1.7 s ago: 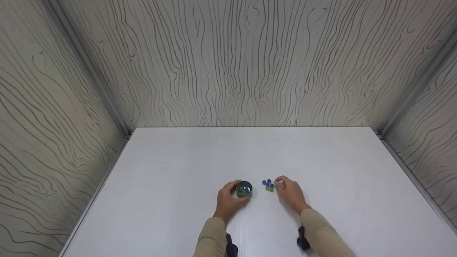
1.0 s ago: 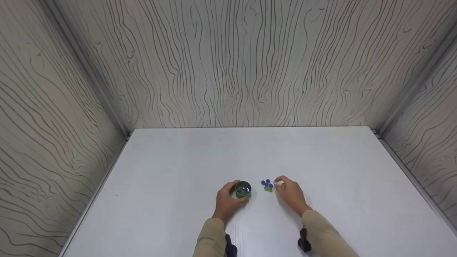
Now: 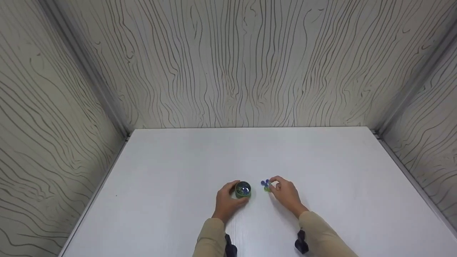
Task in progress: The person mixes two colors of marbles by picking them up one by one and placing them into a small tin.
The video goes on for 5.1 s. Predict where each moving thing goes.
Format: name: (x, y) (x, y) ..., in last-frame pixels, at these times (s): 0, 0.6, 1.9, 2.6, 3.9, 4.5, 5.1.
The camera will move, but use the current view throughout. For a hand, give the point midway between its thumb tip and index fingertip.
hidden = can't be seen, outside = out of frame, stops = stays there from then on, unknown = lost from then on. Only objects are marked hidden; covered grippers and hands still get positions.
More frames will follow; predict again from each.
pale translucent marble: (270, 183) (264, 184) (253, 185) (249, 187) hidden hidden hidden
right hand: (274, 190) (269, 191) (258, 191) (254, 194) (256, 195) (260, 196) (268, 197)

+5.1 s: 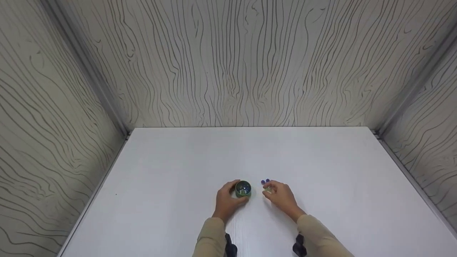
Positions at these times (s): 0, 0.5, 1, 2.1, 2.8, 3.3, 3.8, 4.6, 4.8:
right hand: (268, 196) (273, 198) (276, 198) stops

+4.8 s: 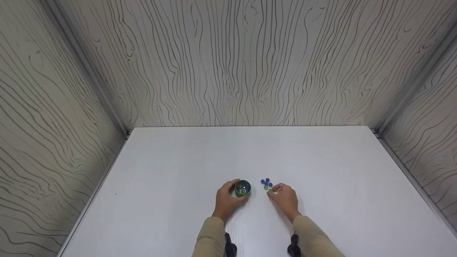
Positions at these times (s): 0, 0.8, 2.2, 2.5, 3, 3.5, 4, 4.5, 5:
green glass marble: (269, 190) (270, 191) (265, 188) (263, 187) (260, 186) (256, 185) (253, 185) (250, 185) (249, 185)
right hand: (277, 199) (277, 199) (271, 195) (269, 194) (266, 193) (262, 192) (259, 191) (256, 191) (255, 191)

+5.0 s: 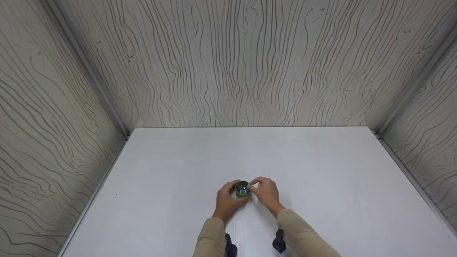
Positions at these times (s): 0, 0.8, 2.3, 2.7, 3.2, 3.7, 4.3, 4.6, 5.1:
right hand: (255, 192) (252, 194) (262, 195) (266, 194) (271, 194) (279, 194) (275, 198) stops

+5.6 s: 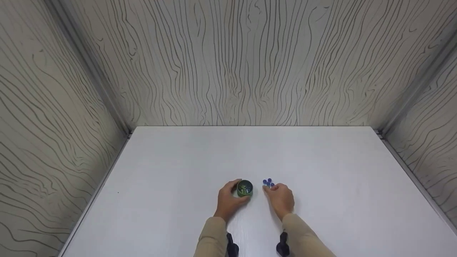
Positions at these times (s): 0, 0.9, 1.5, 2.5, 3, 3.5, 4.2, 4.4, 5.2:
green glass marble: (267, 188) (267, 188) (268, 189) (268, 189) (265, 189) (263, 188) (258, 187) (257, 186) (251, 186)
right hand: (273, 196) (274, 196) (275, 197) (275, 198) (272, 197) (269, 196) (265, 194) (263, 194) (257, 193)

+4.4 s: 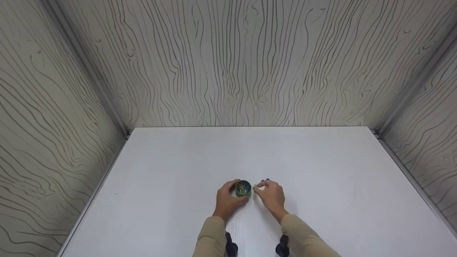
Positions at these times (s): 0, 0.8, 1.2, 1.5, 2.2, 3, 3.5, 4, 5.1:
right hand: (261, 194) (256, 193) (255, 194) (255, 194) (256, 194) (263, 194) (266, 194) (270, 193) (276, 192)

